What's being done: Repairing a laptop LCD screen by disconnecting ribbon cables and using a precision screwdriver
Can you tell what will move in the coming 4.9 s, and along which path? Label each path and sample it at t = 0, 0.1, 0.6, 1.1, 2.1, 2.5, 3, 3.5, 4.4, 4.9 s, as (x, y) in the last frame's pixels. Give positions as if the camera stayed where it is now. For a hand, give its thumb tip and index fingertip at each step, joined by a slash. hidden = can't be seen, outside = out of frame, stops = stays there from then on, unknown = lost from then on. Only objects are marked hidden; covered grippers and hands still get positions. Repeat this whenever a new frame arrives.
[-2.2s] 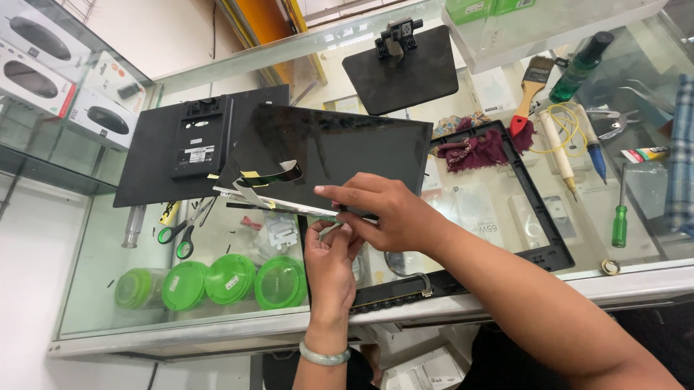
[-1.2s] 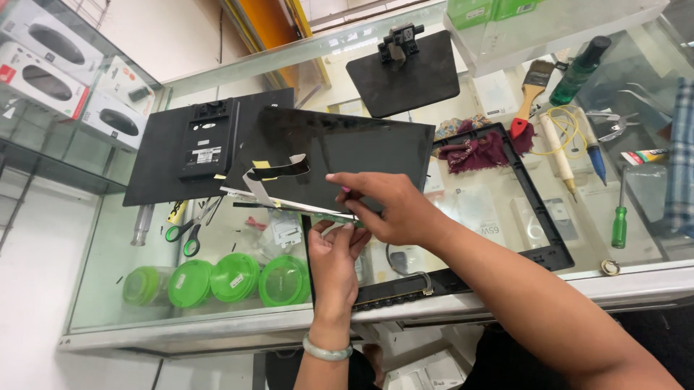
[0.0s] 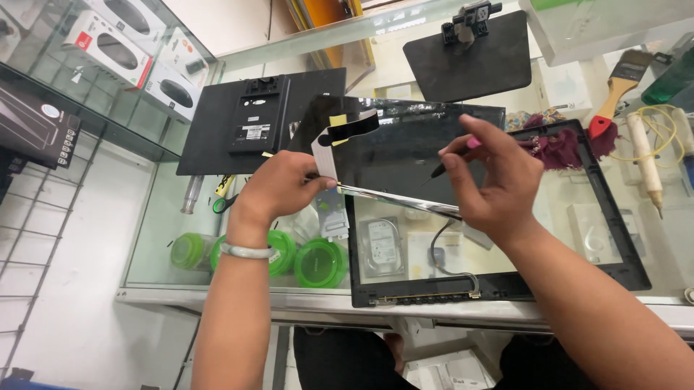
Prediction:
black LCD panel with ribbon cable: (396, 149) (400, 150) (418, 144) (405, 147) (405, 149) (395, 147) (393, 143) (400, 146) (395, 138) (397, 137)
black precision screwdriver with pink cap: (448, 163) (458, 159) (429, 204) (407, 199) (437, 173) (429, 259) (444, 224) (456, 195) (459, 189) (488, 142)
left hand: (334, 183)/(330, 183) (341, 187)/(339, 187) (367, 173)/(368, 179) (372, 186)/(364, 193) (364, 182)/(356, 193) (346, 171)/(348, 180) (334, 166)/(334, 176) (333, 168)/(310, 128) (421, 200)/(423, 194) (415, 197)/(427, 201)
right hand: (447, 156)/(466, 115) (458, 152)/(480, 113) (422, 203)/(435, 188) (411, 203)/(420, 180) (436, 178)/(434, 154) (431, 266)/(437, 264) (444, 211)/(448, 195) (450, 202)/(460, 208) (455, 197)/(467, 204) (472, 148)/(475, 131)

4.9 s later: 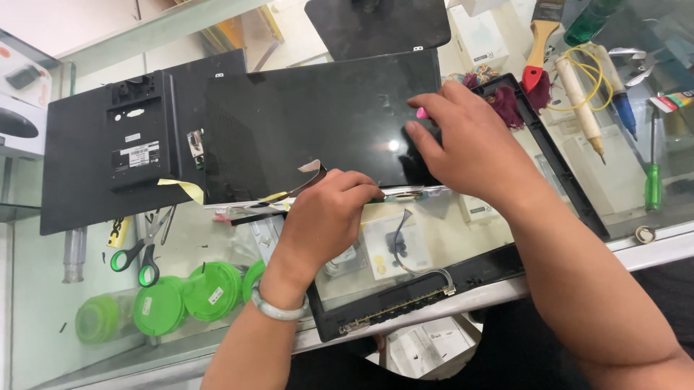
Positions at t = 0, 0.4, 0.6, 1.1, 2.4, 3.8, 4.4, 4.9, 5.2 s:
black LCD panel with ribbon cable: (323, 129) (318, 133) (321, 134) (316, 144) (310, 141) (322, 133) (326, 131) stops
black precision screwdriver with pink cap: (427, 117) (426, 130) (470, 141) (470, 141) hidden hidden hidden hidden hidden
white and blue probe pens with yellow wire: (586, 97) (586, 97) (586, 97) (587, 123) (368, 131) (375, 160) (377, 171) stops
left hand: (361, 196)/(376, 197) (355, 194)/(371, 197) (361, 195)/(374, 198) (361, 197)/(377, 199) (352, 193)/(368, 188) (381, 191)/(374, 173) (386, 191)/(386, 165) (386, 189)/(381, 170) (386, 191)/(381, 178)
right hand: (413, 128)/(411, 106) (427, 142)/(426, 101) (518, 116)/(520, 108) (558, 108)/(569, 103) (367, 163)/(372, 149) (380, 185)/(389, 172) (381, 192)/(387, 180) (412, 169)/(408, 174) (410, 176)/(398, 144)

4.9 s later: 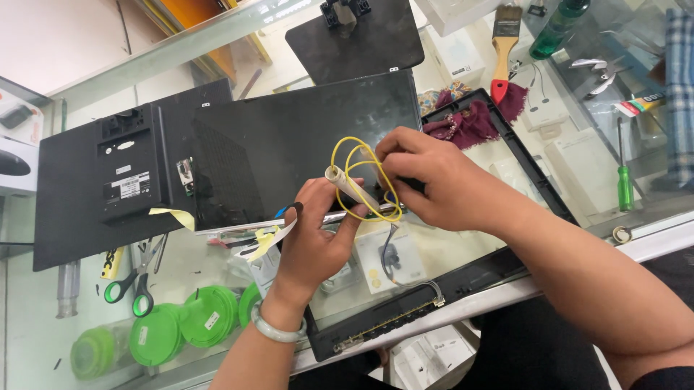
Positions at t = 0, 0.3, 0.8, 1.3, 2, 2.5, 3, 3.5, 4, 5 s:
white and blue probe pens with yellow wire: (357, 188) (358, 189) (358, 188) (358, 189) (364, 194) (363, 195) (359, 195) (359, 195) (358, 211) (637, 64)
left hand: (367, 203)/(362, 185) (368, 204)/(363, 193) (365, 204)/(361, 190) (367, 205)/(362, 193) (369, 207)/(365, 193) (370, 209)/(365, 199) (369, 207)/(365, 201) (367, 206)/(366, 202) (371, 212)/(363, 201) (334, 227)/(359, 212)
right hand: (392, 182)/(388, 187) (391, 189)/(377, 159) (385, 186)/(384, 181) (386, 185)/(379, 181) (391, 185)/(376, 179) (390, 186)/(379, 182) (384, 201)/(394, 189) (401, 203)/(392, 199) (389, 223)/(377, 221) (665, 104)/(659, 84)

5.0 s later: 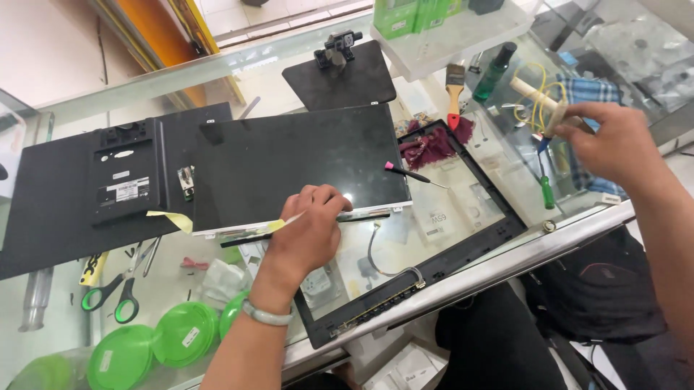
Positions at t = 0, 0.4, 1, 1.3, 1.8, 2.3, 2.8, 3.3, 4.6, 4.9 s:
black precision screwdriver with pink cap: (413, 174) (413, 174) (413, 174) (413, 174) (413, 174) (402, 172) (400, 145) (372, 200) (366, 202) (366, 202)
left hand: (325, 226)/(346, 213) (321, 226)/(343, 226) (332, 228)/(343, 211) (339, 227)/(340, 225) (332, 225)/(341, 205) (343, 211)/(342, 209) (331, 210)/(351, 211) (335, 211)/(355, 205) (352, 216)/(354, 212) (352, 218)/(354, 214)
right hand: (561, 131)/(556, 119) (548, 104)/(549, 108) (433, 204)/(429, 203) (395, 211)/(402, 208) (395, 204)/(385, 197) (398, 172)/(397, 158) (395, 146)/(400, 142) (379, 185)/(375, 172) (374, 186)/(366, 187) (378, 183)/(369, 189)

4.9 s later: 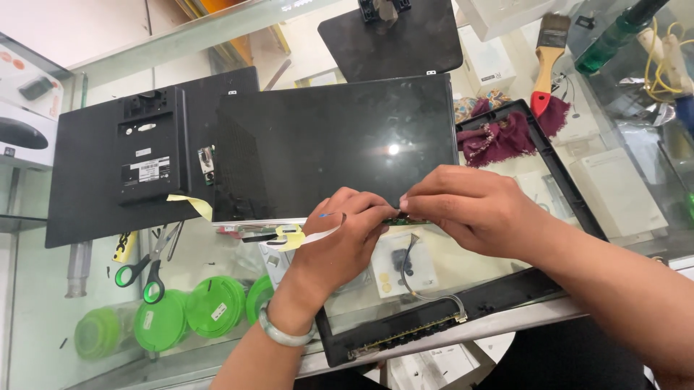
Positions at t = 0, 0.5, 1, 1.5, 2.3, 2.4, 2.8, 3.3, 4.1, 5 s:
left hand: (384, 226)/(388, 220) (383, 224)/(388, 219) (384, 223)/(386, 225) (388, 219)/(387, 229) (390, 219)/(391, 230) (392, 220)/(390, 228) (386, 218)/(392, 223) (387, 217)/(394, 225) (377, 218)/(396, 216) (396, 221)/(402, 219)
right hand: (418, 205)/(406, 212) (411, 207)/(401, 210) (403, 215)/(391, 221) (406, 227)/(400, 230) (398, 235)/(391, 218) (397, 235)/(387, 219) (415, 216)/(393, 216) (403, 220)/(388, 219) (408, 212)/(403, 207) (404, 213)/(403, 206)

